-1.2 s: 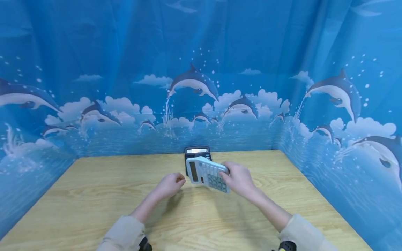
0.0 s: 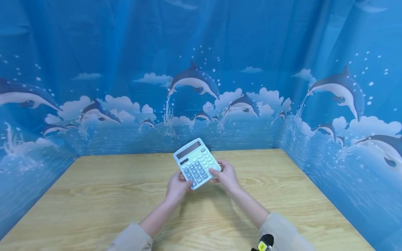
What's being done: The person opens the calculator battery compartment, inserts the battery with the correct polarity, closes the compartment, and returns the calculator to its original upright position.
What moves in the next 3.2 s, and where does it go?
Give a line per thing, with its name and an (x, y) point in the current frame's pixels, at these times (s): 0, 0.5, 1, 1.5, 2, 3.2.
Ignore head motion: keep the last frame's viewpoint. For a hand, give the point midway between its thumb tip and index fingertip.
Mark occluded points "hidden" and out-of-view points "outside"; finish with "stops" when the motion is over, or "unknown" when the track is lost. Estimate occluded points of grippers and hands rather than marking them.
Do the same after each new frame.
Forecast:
light blue calculator: (197, 164) (181, 161) (171, 159) (165, 165) stops
left hand: (187, 177) (167, 171) (157, 167) (150, 172) stops
right hand: (211, 166) (193, 170) (183, 170) (176, 175) (176, 177) (175, 181)

